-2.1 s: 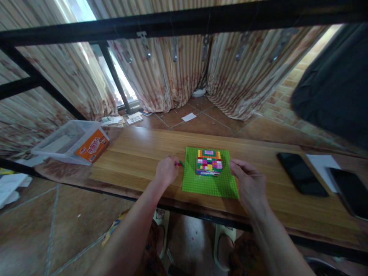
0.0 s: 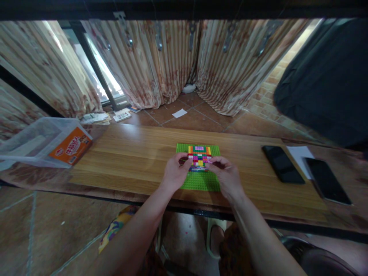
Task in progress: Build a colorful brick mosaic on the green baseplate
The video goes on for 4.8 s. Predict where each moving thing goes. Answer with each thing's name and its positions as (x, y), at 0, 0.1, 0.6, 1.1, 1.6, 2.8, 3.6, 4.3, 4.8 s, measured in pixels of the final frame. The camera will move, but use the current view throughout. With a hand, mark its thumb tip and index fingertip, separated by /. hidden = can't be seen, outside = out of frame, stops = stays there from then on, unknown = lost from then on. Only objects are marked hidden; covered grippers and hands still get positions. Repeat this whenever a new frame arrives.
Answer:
small dark red brick: (174, 164) (174, 164) (174, 164) (174, 164) (174, 164) (204, 163) (223, 161) (209, 164) hidden
left hand: (191, 159)/(191, 157) (191, 160)/(191, 157) (167, 151)/(171, 152) (169, 164)/(175, 162) (167, 163)/(174, 163) (207, 165)/(207, 159) (186, 152)/(184, 149) (190, 159)/(190, 156) (188, 159)/(189, 156)
right hand: (205, 163)/(210, 162) (205, 163)/(210, 163) (222, 158)/(225, 159) (217, 160)/(218, 160) (216, 160)/(217, 161) (206, 167)/(203, 165) (224, 163)/(224, 161) (208, 164)/(208, 165) (212, 161)/(213, 162)

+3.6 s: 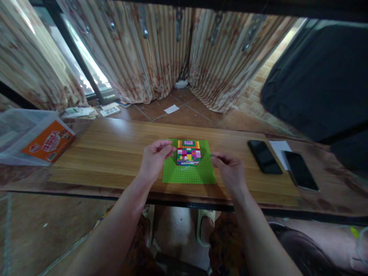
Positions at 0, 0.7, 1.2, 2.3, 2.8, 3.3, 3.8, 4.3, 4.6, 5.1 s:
small green brick: (161, 157) (161, 157) (161, 157) (161, 157) (169, 158) (179, 161) (192, 164) (204, 158) (200, 160) (198, 159)
small dark red brick: (211, 155) (197, 159) hidden hidden hidden hidden hidden hidden hidden hidden
left hand: (175, 146)/(173, 144) (180, 154)/(179, 151) (178, 154)/(178, 151) (157, 159)/(161, 153) (161, 158)/(165, 159) (176, 160)/(178, 159) (193, 169)/(193, 170) (183, 158)/(184, 159) (179, 157)/(181, 156) (177, 155)/(182, 156)
right hand: (211, 157)/(212, 155) (196, 158)/(197, 159) (200, 155)/(202, 157) (208, 150)/(207, 155) (212, 148)/(211, 154) (200, 155)/(199, 157) (191, 169)/(191, 167) (204, 157)/(205, 160) (200, 156)/(201, 160) (198, 157)/(201, 159)

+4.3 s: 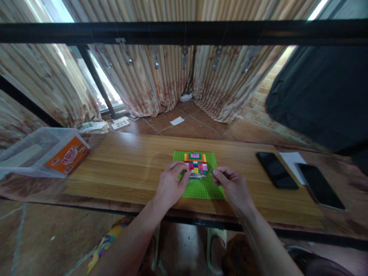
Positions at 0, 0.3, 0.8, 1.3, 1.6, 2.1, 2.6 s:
left hand: (190, 172)/(191, 173) (186, 170)/(188, 169) (184, 168)/(189, 169) (173, 162)/(178, 160) (157, 173)/(162, 172) (149, 165)/(150, 167) (129, 160)/(125, 159)
right hand: (212, 170)/(212, 174) (207, 169)/(208, 173) (206, 170)/(208, 172) (217, 164)/(215, 169) (216, 163)/(215, 168) (213, 166)/(212, 169) (220, 167)/(216, 170)

